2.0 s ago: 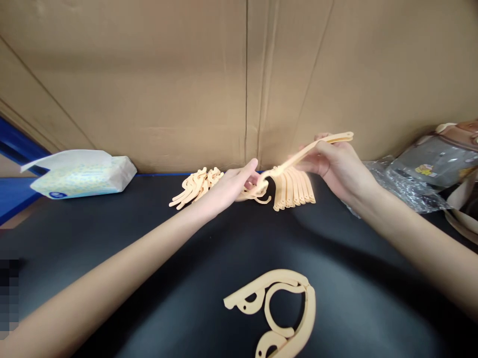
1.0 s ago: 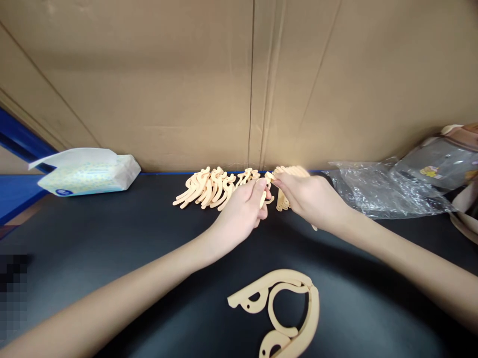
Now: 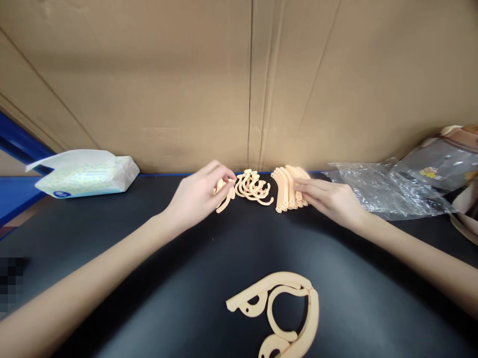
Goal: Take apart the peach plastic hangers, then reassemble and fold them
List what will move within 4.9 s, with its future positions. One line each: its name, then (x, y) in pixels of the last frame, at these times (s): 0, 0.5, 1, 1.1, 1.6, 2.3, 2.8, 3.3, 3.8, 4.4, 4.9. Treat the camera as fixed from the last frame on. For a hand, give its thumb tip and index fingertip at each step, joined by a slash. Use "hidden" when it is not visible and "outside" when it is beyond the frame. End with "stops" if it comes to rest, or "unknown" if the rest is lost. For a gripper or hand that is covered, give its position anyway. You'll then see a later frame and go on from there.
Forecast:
peach folding plastic hanger: (295, 300) (295, 300) (299, 284) (301, 282) (329, 272) (295, 230) (273, 220) (262, 230) (237, 241) (246, 245) (273, 222)
peach long hanger arm: hidden hidden hidden hidden hidden hidden hidden (341, 206) (305, 173) (308, 183) hidden
peach hanger hook: (272, 305) (272, 305) (265, 291) (266, 289) (291, 284) (332, 275) (284, 247) (265, 236) (247, 226) (248, 223) (249, 220)
left hand: (234, 185)/(233, 186) (245, 312)/(234, 291) (262, 233)/(255, 224) (266, 225)/(259, 219) (261, 212)/(252, 230) (281, 230)/(275, 240) (297, 247)/(281, 248) (284, 235)/(270, 245) (257, 192)/(255, 224) (273, 212)/(251, 228) (256, 199)/(260, 209)
right hand: (307, 193)/(295, 191) (308, 193)/(293, 189) (272, 246)/(273, 250) (275, 234)/(277, 241) (283, 216)/(282, 232) (330, 180)/(333, 177) (300, 219)/(290, 210) (310, 186)/(314, 197) (297, 167)/(298, 168) (300, 169)/(296, 168) (268, 204)/(282, 221)

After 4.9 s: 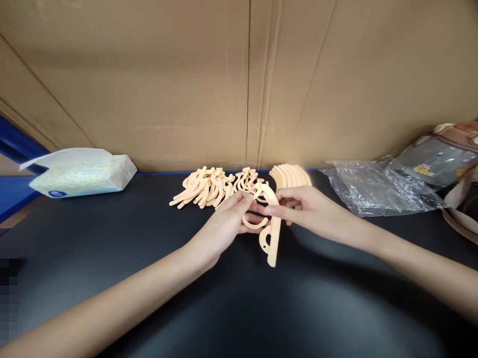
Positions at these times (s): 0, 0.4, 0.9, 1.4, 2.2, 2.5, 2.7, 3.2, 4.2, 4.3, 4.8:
peach folding plastic hanger: (272, 219) (320, 208) (351, 222) (298, 192) (317, 183) (326, 158) (312, 177) (309, 182) hidden hidden hidden
peach hanger hook: (248, 217) (260, 236) (250, 174) hidden hidden hidden hidden hidden hidden hidden hidden
peach hanger end piece: (265, 241) (363, 279) (414, 287) (261, 245) (229, 176) (173, 187) (178, 193) (183, 190) hidden hidden hidden
left hand: (255, 196)/(259, 206) (263, 204)/(254, 226) (252, 174)/(248, 186) (278, 208)/(278, 229) (232, 172)/(229, 189) (181, 171)/(180, 175) (189, 180)/(187, 182) (197, 176)/(191, 176) (272, 274)/(264, 231) (271, 276)/(263, 232) (266, 275)/(261, 232)
right hand: (267, 200)/(280, 217) (298, 194)/(292, 200) (316, 169)/(318, 187) (320, 192)/(326, 188) (305, 168)/(307, 184) (327, 162)/(325, 158) (319, 180)/(312, 178) (316, 183)/(310, 183) (272, 268)/(263, 229) (271, 271)/(263, 229) (279, 275)/(266, 233)

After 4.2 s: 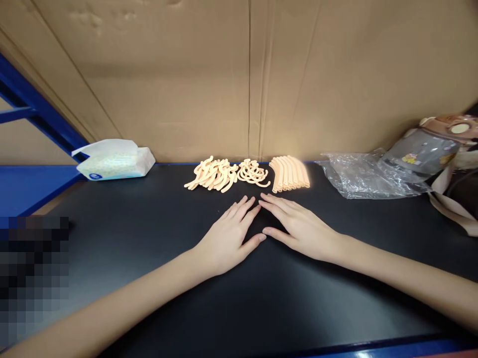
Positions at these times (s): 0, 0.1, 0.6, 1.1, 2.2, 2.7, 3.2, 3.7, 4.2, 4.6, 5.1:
pair of peach long hanger arms: hidden hidden hidden hidden hidden hidden hidden hidden (304, 171) (303, 171) (304, 161)
right hand: (265, 231)/(260, 204) (265, 234)/(260, 205) (272, 237)/(262, 208) (272, 236)/(264, 207) (271, 236)/(263, 208) (271, 237)/(263, 209) (271, 237)/(263, 209) (299, 158)/(300, 155) (290, 165)/(304, 158) (294, 164)/(301, 156) (301, 161)/(305, 153)

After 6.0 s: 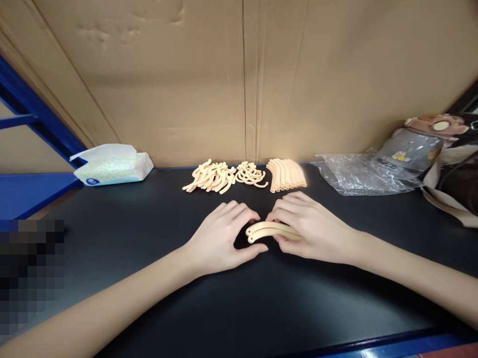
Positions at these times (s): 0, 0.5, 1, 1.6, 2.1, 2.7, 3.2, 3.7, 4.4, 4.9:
pair of peach long hanger arms: (276, 231) (272, 243) (274, 252) stops
left hand: (265, 245)/(258, 227) (259, 250)/(250, 246) (246, 220)/(249, 207) (246, 221)/(248, 206) (245, 221)/(248, 205) (248, 199)/(252, 191) (257, 170)/(254, 171) (257, 167)/(255, 171) (241, 223)/(246, 204) (239, 223)/(246, 205)
right hand: (278, 234)/(270, 230) (273, 246)/(269, 242) (273, 258)/(270, 252) (269, 260)/(264, 250) (276, 218)/(267, 207) (275, 218)/(266, 207) (275, 218)/(267, 206) (275, 217)/(267, 207) (269, 195)/(264, 191) (257, 172)/(258, 174)

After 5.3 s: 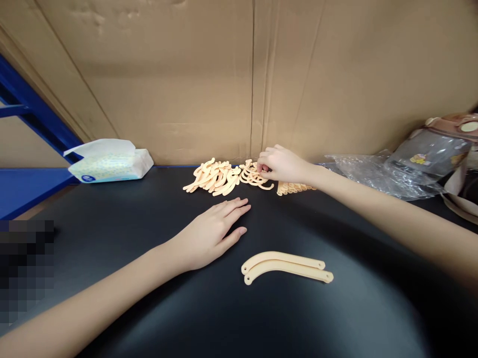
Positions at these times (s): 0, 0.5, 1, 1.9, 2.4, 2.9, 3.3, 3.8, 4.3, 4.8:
peach hanger hook: (256, 169) (252, 169) (252, 219) (246, 231) stops
pair of peach hanger end pieces: hidden hidden hidden hidden hidden hidden hidden hidden (231, 181) (237, 199)
left hand: (245, 229)/(251, 208) (245, 228)/(249, 204) (244, 226)/(243, 190) (237, 220)/(250, 209) (238, 221)/(250, 208) (229, 195)/(223, 189) (234, 191)/(225, 183) (237, 186)/(227, 184) (233, 188)/(228, 191) (228, 206)/(224, 209)
right hand: (264, 171)/(264, 175) (266, 181)/(265, 183) (264, 234)/(268, 237) (254, 251)/(255, 246) (258, 241)/(254, 243) (260, 227)/(258, 233) (261, 228)/(261, 235) (262, 228)/(262, 237) (262, 228)/(264, 237) (267, 214)/(264, 215)

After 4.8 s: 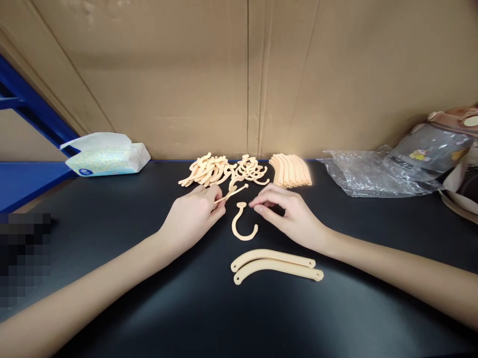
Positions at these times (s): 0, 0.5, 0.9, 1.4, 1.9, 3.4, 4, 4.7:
pair of peach hanger end pieces: (230, 193) (245, 199) (240, 194) (247, 194) (246, 197) (249, 198) (248, 199) (248, 203)
left hand: (220, 200)/(217, 204) (232, 206)/(227, 209) (223, 195)/(230, 196) (221, 195)/(236, 196) (227, 196)/(236, 198) (234, 204)/(242, 203) (234, 204)/(244, 204) (236, 210)/(244, 198)
right hand: (257, 208)/(254, 209) (257, 202)/(257, 201) (260, 193)/(261, 195) (258, 196)/(266, 194) (256, 199)/(267, 200) (258, 196)/(263, 195) (258, 197)/(258, 193) (257, 199)/(256, 201)

